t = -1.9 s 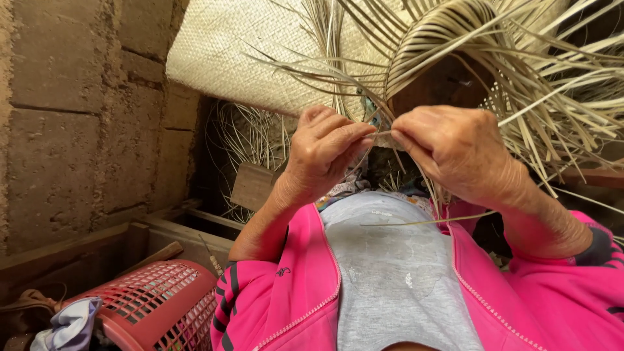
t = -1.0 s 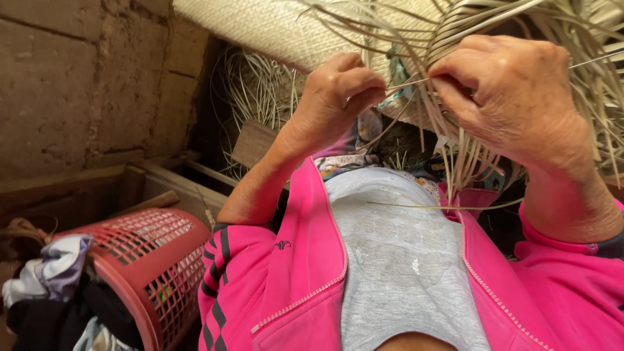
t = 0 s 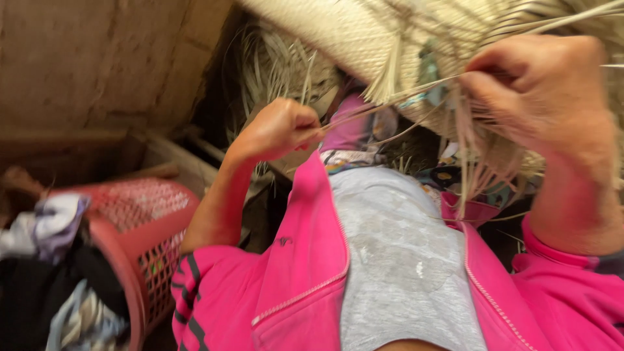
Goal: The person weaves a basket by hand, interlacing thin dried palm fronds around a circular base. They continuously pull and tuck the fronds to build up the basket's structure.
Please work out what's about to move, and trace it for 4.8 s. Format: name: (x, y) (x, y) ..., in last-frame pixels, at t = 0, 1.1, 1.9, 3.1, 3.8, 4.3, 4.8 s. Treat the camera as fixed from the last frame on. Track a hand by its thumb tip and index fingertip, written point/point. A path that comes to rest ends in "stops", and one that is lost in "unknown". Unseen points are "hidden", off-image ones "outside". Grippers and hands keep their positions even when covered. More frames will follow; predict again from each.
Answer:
partly woven palm basket: (541, 34) (556, 42) (562, 51) (572, 49) (576, 50) (578, 45) (569, 52)
left hand: (325, 135)/(311, 140) (463, 77)/(462, 76) (464, 77)/(458, 74) (465, 79)/(462, 83) (470, 77)/(473, 77) (479, 79)/(470, 79) (475, 73)/(470, 77)
right hand: (468, 72)/(468, 72) (623, 37)/(616, 51) (469, 78)/(463, 66) (470, 79)/(479, 85) (470, 90)/(472, 89) (539, 56)/(549, 74) (492, 99)/(507, 115)

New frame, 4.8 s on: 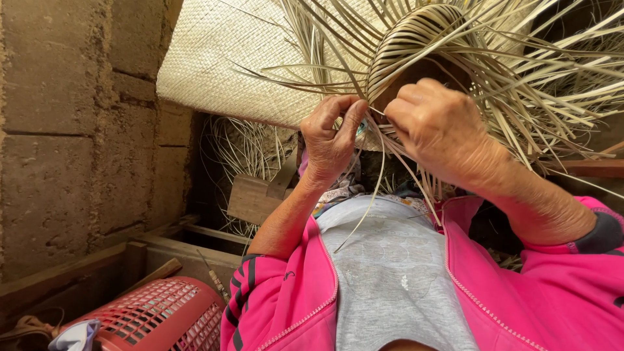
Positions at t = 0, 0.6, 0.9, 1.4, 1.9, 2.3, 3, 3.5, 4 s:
partly woven palm basket: (426, 62) (424, 65) (425, 62) (439, 60) (414, 76) (416, 82) stops
left hand: (363, 102)/(361, 105) (361, 99)/(360, 102) (361, 99)/(357, 105) (361, 87)/(353, 104) (352, 107)/(345, 125) (355, 114)/(348, 132) (372, 187)/(375, 185) (373, 204)/(368, 204) (36, 185)/(41, 178)
right hand: (388, 114)/(403, 122) (390, 146)/(389, 147) (393, 148)/(387, 143) (516, 182)/(508, 181) (559, 224)/(541, 225) (512, 188)/(522, 209) (390, 182)/(387, 153) (415, 163)/(409, 171) (482, 135)/(476, 128)

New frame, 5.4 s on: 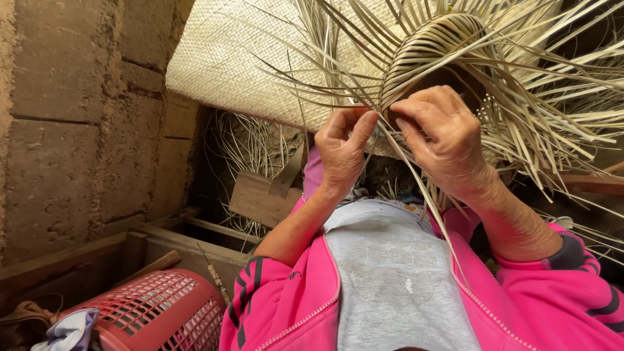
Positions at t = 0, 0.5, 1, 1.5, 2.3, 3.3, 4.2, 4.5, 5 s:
partly woven palm basket: (441, 70) (435, 72) (455, 71) (458, 71) (454, 71) (453, 71) (446, 72) (444, 70) (453, 67)
left hand: (377, 114)/(370, 111) (382, 113)/(374, 108) (383, 116)/(378, 110) (387, 112)/(381, 109) (386, 111)/(383, 106) (384, 113)/(378, 111) (379, 120)/(377, 111) (379, 118)/(374, 108) (376, 115)/(376, 117)
right hand: (400, 112)/(392, 108) (382, 108)/(373, 102) (382, 115)/(375, 111) (385, 107)/(385, 107) (384, 111)/(382, 108) (401, 131)/(402, 114) (392, 127)/(404, 120) (381, 132)/(382, 117) (365, 81)/(372, 99)

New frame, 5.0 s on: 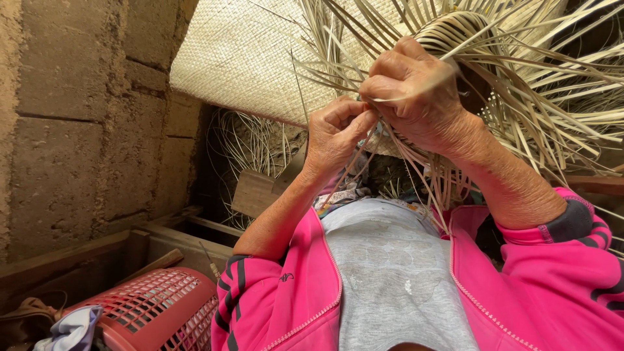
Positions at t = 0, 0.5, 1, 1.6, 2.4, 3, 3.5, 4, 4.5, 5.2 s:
left hand: (374, 113)/(374, 116) (379, 114)/(375, 113) (374, 111)/(373, 120) (381, 108)/(377, 110) (380, 113)/(378, 111) (381, 111)/(376, 118) (378, 106)/(374, 114) (381, 103)/(373, 118) (385, 104)/(368, 124) (382, 104)/(365, 128)
right hand: (362, 79)/(369, 97) (370, 111)/(370, 101) (376, 126)/(386, 128) (391, 125)/(386, 118) (381, 73)/(393, 75) (355, 82)/(367, 91) (378, 98)/(374, 91) (402, 142)/(397, 148) (428, 90)/(416, 91) (443, 95)/(411, 31)

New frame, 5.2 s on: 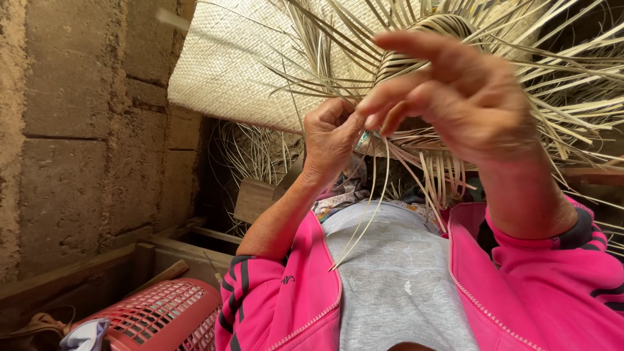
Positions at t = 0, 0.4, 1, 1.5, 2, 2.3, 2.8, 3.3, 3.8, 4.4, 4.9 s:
left hand: (368, 106)/(353, 130) (368, 106)/(361, 111) (365, 101)/(366, 100) (362, 106)/(350, 116) (359, 113)/(355, 115) (357, 114)/(358, 107) (358, 115)/(355, 105) (357, 115)/(357, 114) (355, 112)/(356, 110) (353, 113)/(356, 105) (356, 108)/(347, 119)
right hand: (416, 93)/(383, 35) (372, 101)/(374, 101) (367, 114)/(366, 111) (340, 158)/(327, 151) (374, 125)/(383, 104) (391, 125)/(395, 103) (397, 136)/(364, 142) (387, 133)/(372, 121) (385, 108)/(384, 84) (344, 99)/(352, 99) (348, 103)/(354, 102)

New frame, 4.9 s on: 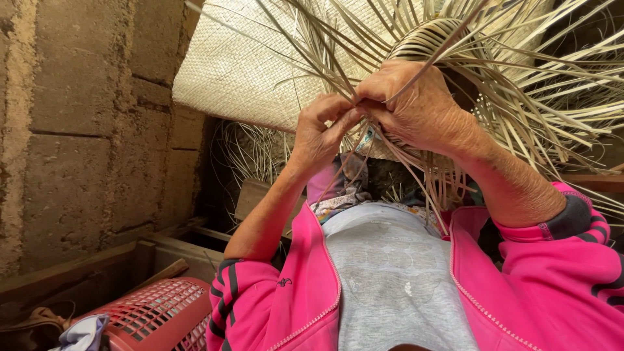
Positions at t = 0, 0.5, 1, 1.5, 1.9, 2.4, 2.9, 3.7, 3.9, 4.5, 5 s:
left hand: (364, 112)/(354, 123) (367, 112)/(366, 109) (367, 114)/(365, 118) (369, 109)/(363, 116) (367, 111)/(364, 110) (370, 103)/(368, 106) (371, 108)/(369, 110) (371, 106)/(363, 118) (371, 105)/(366, 118) (381, 109)/(372, 109) (383, 118)/(372, 108)
right hand: (356, 107)/(362, 106) (378, 119)/(375, 118) (357, 97)/(368, 98) (367, 97)/(365, 94) (358, 97)/(358, 95) (371, 114)/(368, 114) (362, 78)/(367, 88) (369, 83)/(365, 84) (372, 105)/(384, 112) (399, 99)/(392, 98) (417, 90)/(411, 84)

